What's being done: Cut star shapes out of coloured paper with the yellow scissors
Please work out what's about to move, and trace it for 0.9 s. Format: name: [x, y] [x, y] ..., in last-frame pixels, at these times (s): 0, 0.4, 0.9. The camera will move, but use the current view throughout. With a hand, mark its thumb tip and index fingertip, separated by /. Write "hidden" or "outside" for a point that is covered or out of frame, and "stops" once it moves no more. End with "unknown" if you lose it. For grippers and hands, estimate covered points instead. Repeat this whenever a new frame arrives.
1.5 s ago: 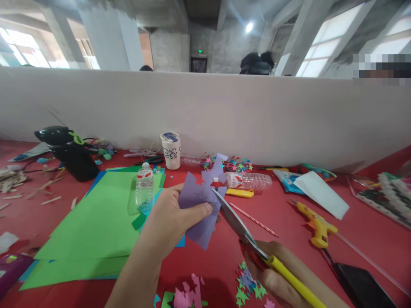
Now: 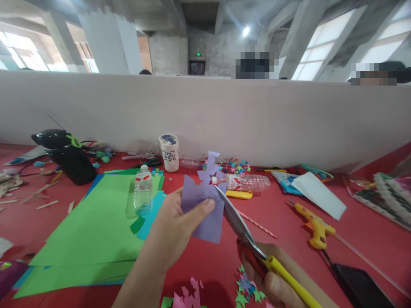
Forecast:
left hand: [215, 200]/[215, 199] [215, 199]/[214, 198] [213, 204]/[212, 210]
right hand: [268, 276]/[268, 285] [273, 285]/[266, 290] [267, 278]/[268, 283]

